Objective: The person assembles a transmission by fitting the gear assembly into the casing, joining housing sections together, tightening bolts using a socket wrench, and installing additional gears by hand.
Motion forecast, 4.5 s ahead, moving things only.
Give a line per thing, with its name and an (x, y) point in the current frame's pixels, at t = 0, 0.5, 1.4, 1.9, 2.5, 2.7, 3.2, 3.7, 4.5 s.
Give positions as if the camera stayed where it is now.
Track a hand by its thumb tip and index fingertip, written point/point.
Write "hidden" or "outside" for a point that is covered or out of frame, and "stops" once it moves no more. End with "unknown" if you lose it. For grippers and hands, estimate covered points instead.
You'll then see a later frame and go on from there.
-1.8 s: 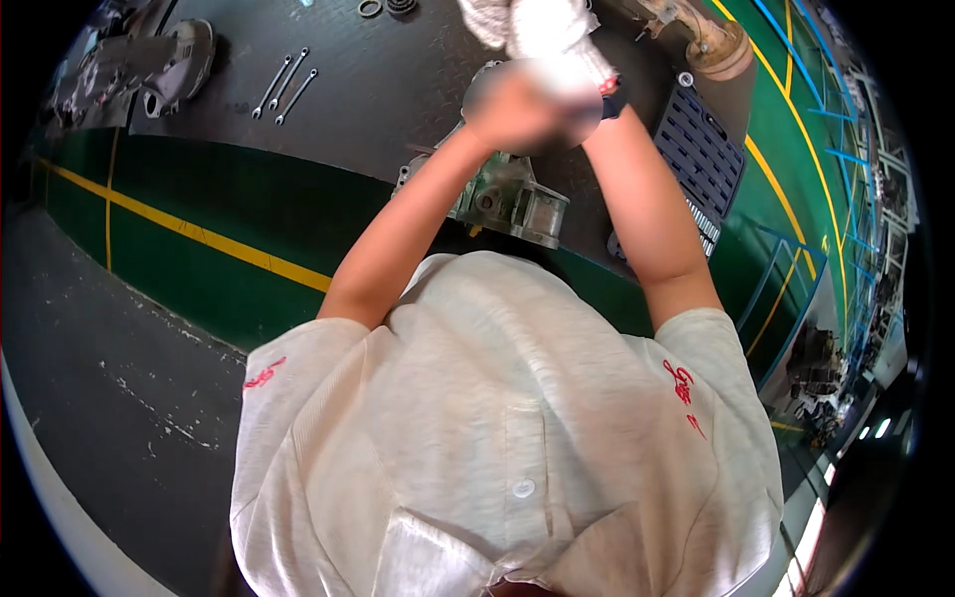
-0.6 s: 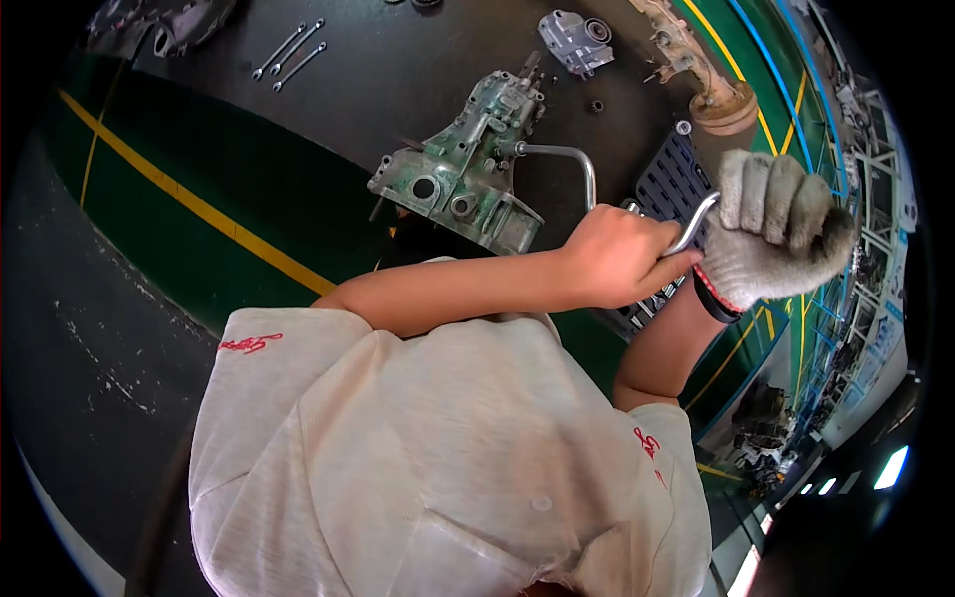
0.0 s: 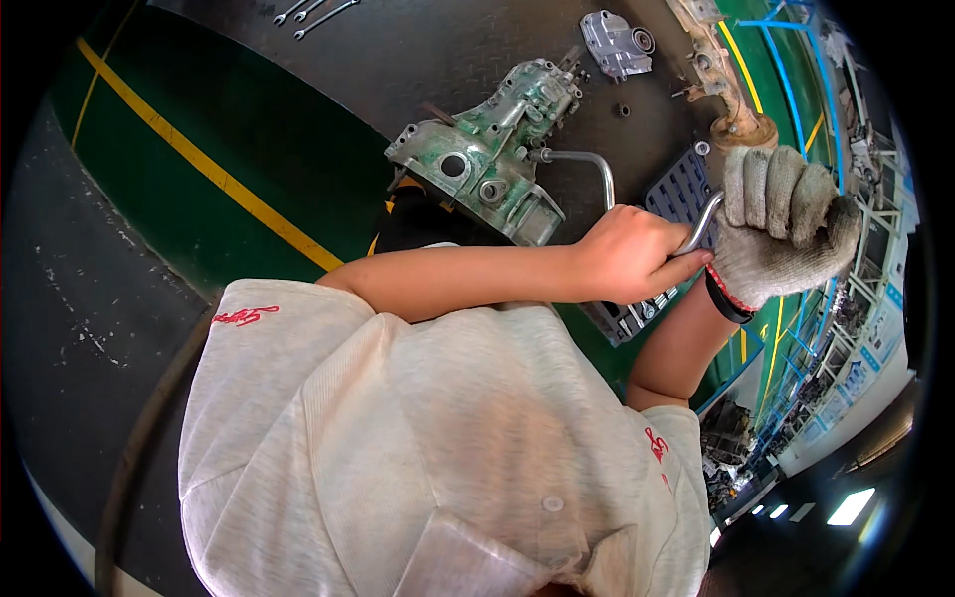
chrome crank-shaped speed wrench: (610, 201) (698, 121) (662, 171) (638, 204) (642, 207) (648, 208) (662, 211) (617, 183) (640, 167)
left hand: (692, 267)/(653, 262) (680, 142)/(672, 125) (621, 202)/(608, 191) (611, 167)/(599, 175) (617, 151)/(617, 141) (614, 118)/(611, 123) (643, 197)/(633, 194) (573, 174)/(560, 176) (609, 148)/(595, 150)
right hand: (856, 206)/(804, 243) (842, 206)/(777, 240) (680, 231)/(653, 201) (757, 233)/(726, 241) (749, 170)/(713, 170) (690, 127)/(679, 121) (770, 175)/(737, 195) (769, 213)/(733, 232) (788, 197)/(756, 222)

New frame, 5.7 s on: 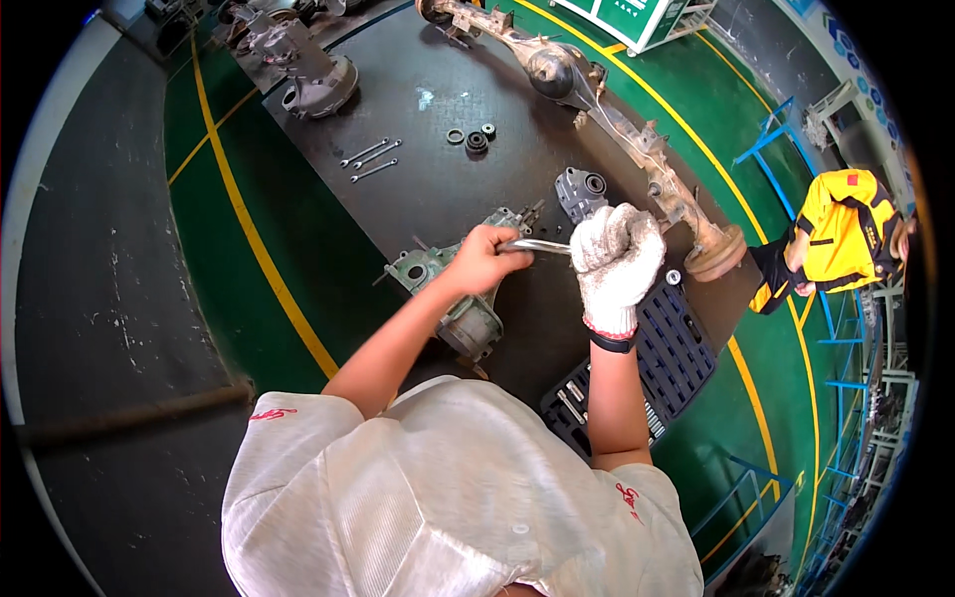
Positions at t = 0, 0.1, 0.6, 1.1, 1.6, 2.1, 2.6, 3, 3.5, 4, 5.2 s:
chrome crank-shaped speed wrench: (521, 245) (527, 245) (512, 247) (526, 259) (514, 281) (515, 265) hidden hidden hidden hidden hidden
left hand: (513, 252)/(510, 251) (492, 234)/(507, 217) (496, 173)/(497, 177) (523, 242)/(506, 271) (515, 264)/(493, 280) (518, 245)/(496, 264) (587, 259)/(568, 269) (579, 287)/(588, 284) (557, 320)/(533, 325) (543, 339)/(532, 338) (542, 349)/(555, 342)
right hand: (643, 212)/(622, 248) (645, 217)/(623, 252) (656, 251)/(623, 283) (638, 266)/(601, 298) (624, 308)/(583, 339) (622, 296)/(580, 321) (563, 286)/(554, 269) (571, 279)/(565, 264) (547, 305)/(545, 298) (527, 296)/(541, 293) (516, 296)/(509, 274)

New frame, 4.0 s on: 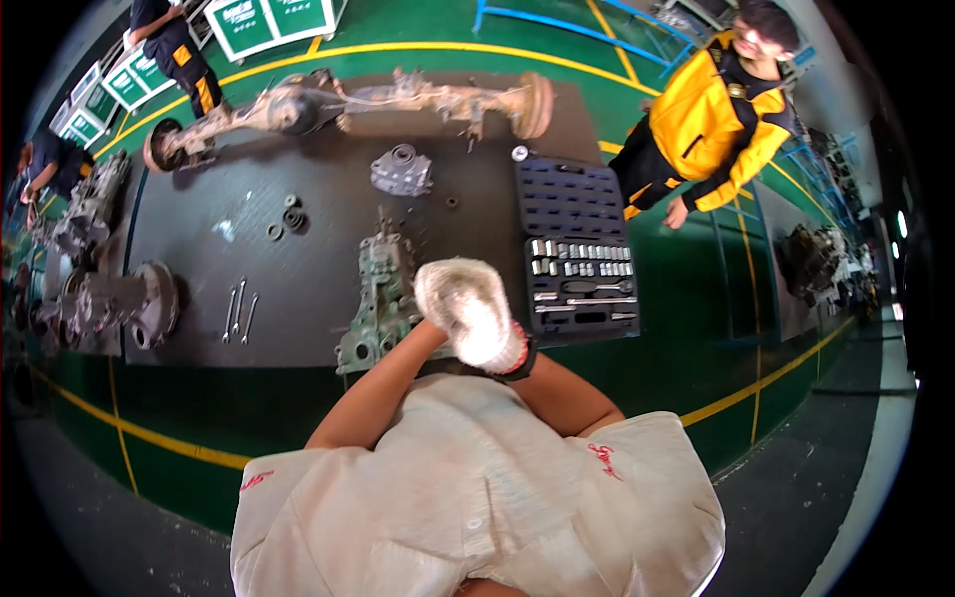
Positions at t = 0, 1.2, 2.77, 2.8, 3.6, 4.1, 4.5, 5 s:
chrome crank-shaped speed wrench: hidden hidden (361, 259) (359, 256) (378, 247) (388, 243) (402, 248) (418, 254)
left hand: (492, 287)/(483, 295) (499, 294)/(500, 280) (278, 231)/(272, 222) (274, 227)/(267, 218) (375, 239)/(398, 224) (384, 269)/(383, 271) (422, 203)/(415, 220) (432, 281)/(422, 288)
right hand: (445, 275)/(452, 263) (447, 277)/(424, 270) (428, 227)/(436, 286) (421, 218)/(429, 278) (428, 227)/(413, 225) (427, 160)/(417, 179) (357, 205)/(349, 176) (395, 158)/(396, 164)

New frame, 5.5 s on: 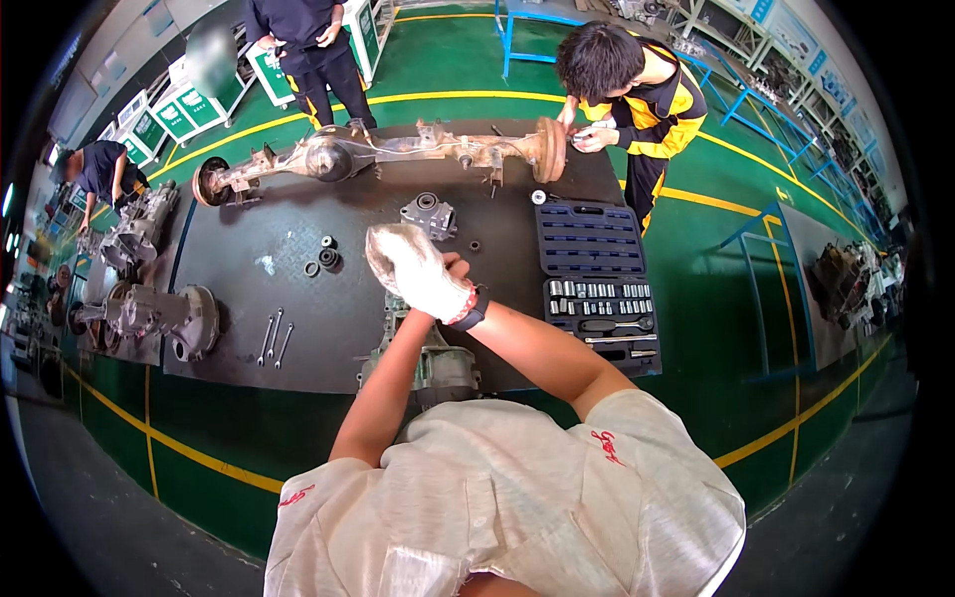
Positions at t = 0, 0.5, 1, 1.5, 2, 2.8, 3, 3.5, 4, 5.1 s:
chrome crank-shaped speed wrench: (429, 306) (430, 317) (430, 328) (424, 316) (422, 312) (427, 312) (428, 312) (431, 312) (450, 322) (553, 328)
left hand: (462, 276)/(457, 275) (463, 314)/(463, 292) (459, 329)/(458, 322) (457, 329)/(430, 339) (458, 324)/(433, 335) (455, 306)/(450, 332) (455, 308)/(455, 330) (467, 323)/(463, 333) (503, 345)/(505, 314) (551, 353)/(542, 335)
right hand: (367, 254)/(366, 241) (361, 246)/(367, 257) (367, 252)/(365, 244) (375, 251)/(368, 231) (385, 208)/(381, 237) (393, 201)/(391, 234) (393, 203)/(391, 233) (401, 223)/(397, 247) (439, 276)/(432, 282) (541, 261)/(549, 282)

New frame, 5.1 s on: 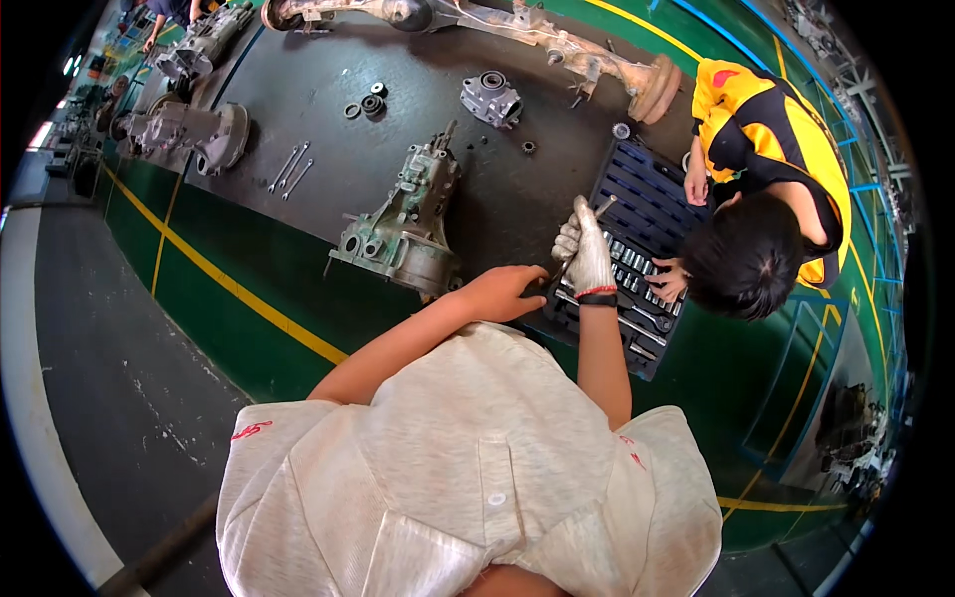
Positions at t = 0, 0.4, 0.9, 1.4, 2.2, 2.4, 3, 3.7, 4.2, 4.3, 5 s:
chrome crank-shaped speed wrench: (557, 278) (539, 268) (545, 260) (543, 257) (544, 244) stops
green metal transmission housing: (410, 216) (410, 216) (410, 220) (414, 219) (417, 224) (424, 221) (440, 219) (411, 229) (414, 234) (421, 238) (441, 234)
left hand: (541, 303)/(543, 277) (454, 265)/(452, 258) (373, 256)/(361, 243) (376, 249)/(365, 245) (338, 244)/(337, 245) (349, 241)/(349, 242) (360, 231)/(367, 232) (340, 237)/(347, 246) (347, 239)/(356, 252) (351, 240)/(359, 253) (375, 242)/(378, 254)
right hand: (583, 199)/(580, 225) (567, 193)/(571, 214) (551, 216)/(554, 220) (558, 220)/(558, 219) (469, 246)/(473, 244) (477, 244)/(480, 245) (497, 252)/(498, 256) (497, 274)/(486, 275) (460, 295)/(464, 286) (465, 296)/(470, 287) (500, 290)/(491, 288)

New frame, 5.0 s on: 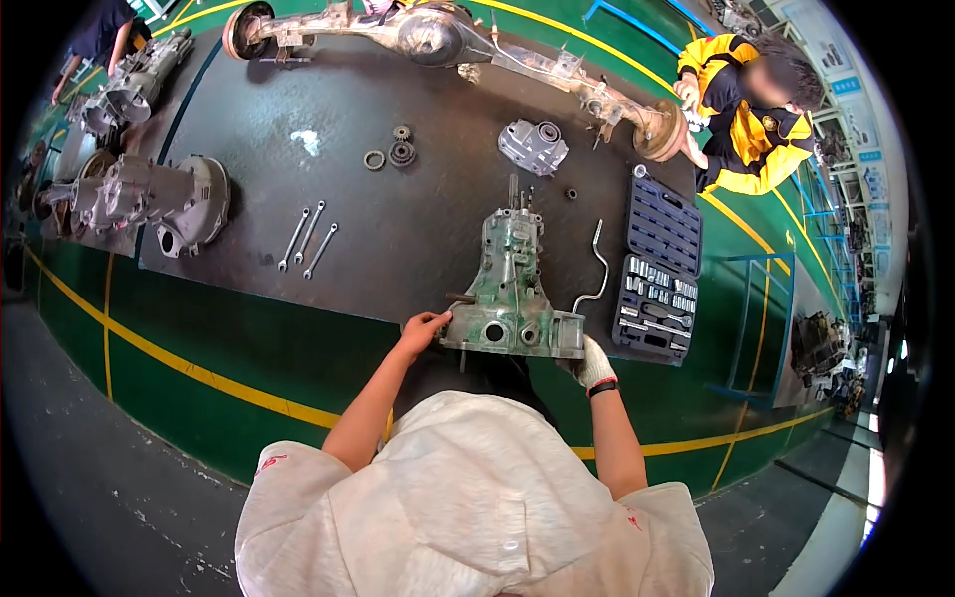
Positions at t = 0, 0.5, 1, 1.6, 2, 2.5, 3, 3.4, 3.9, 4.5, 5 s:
green metal transmission housing: (509, 291) (504, 298) (502, 301) (505, 304) (499, 306) (510, 271) (508, 230) (504, 228) (491, 249) (486, 236) (477, 239)
left hand: (447, 313)/(444, 323) (471, 225)/(464, 246) (471, 227)/(476, 251) (492, 236)/(506, 255) (486, 234)/(504, 259) (488, 214)/(483, 215) (494, 206)/(468, 176) (487, 228)/(469, 192) (476, 264)/(465, 227) (469, 245)/(454, 207) (434, 246)/(430, 220)
right hand: (578, 333)/(566, 332) (557, 235)/(546, 244) (542, 230)/(513, 244) (534, 242)/(500, 258) (532, 239)/(502, 257) (557, 215)/(522, 215) (555, 220)/(528, 211) (520, 239)/(534, 208) (508, 249)/(516, 214) (516, 241)/(527, 211) (513, 244)/(518, 217)

